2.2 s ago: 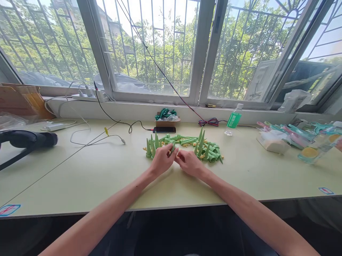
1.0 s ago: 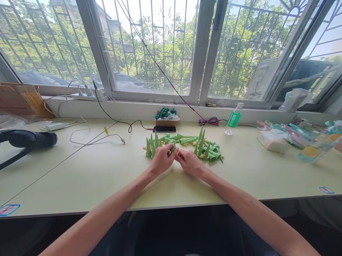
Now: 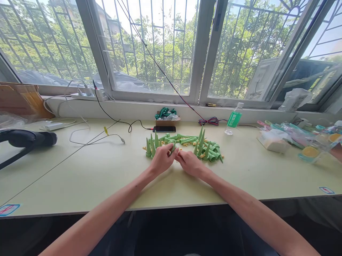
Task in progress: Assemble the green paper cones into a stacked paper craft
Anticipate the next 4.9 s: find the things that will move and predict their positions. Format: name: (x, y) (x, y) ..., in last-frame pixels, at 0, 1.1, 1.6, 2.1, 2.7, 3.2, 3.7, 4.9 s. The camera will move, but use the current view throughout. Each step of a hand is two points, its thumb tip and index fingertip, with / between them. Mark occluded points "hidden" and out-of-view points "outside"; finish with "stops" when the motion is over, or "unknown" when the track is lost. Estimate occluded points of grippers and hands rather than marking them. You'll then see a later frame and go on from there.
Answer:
left hand: (178, 149)/(168, 155) (177, 148)/(169, 154) (177, 148)/(168, 154) (177, 148)/(167, 154) (176, 145)/(172, 151) (176, 144)/(172, 149) (176, 144)/(173, 150) (178, 147)/(175, 151)

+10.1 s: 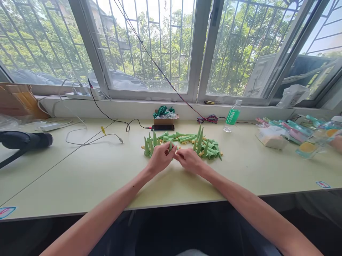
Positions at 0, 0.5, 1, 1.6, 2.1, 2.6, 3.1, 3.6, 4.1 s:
left hand: (177, 147)/(174, 154) (176, 143)/(173, 149) (174, 140)/(172, 146) (175, 142)/(173, 147) (175, 144)/(173, 147) (177, 149)/(176, 151) (177, 157)/(179, 151) (172, 150)/(169, 152) (170, 151)/(168, 148)
right hand: (174, 155)/(180, 162) (175, 151)/(178, 156) (174, 152)/(175, 152) (175, 156)/(174, 154) (176, 153)/(175, 153) (179, 149)/(178, 148) (176, 150)/(176, 149) (177, 150)/(177, 150) (179, 152)/(179, 150)

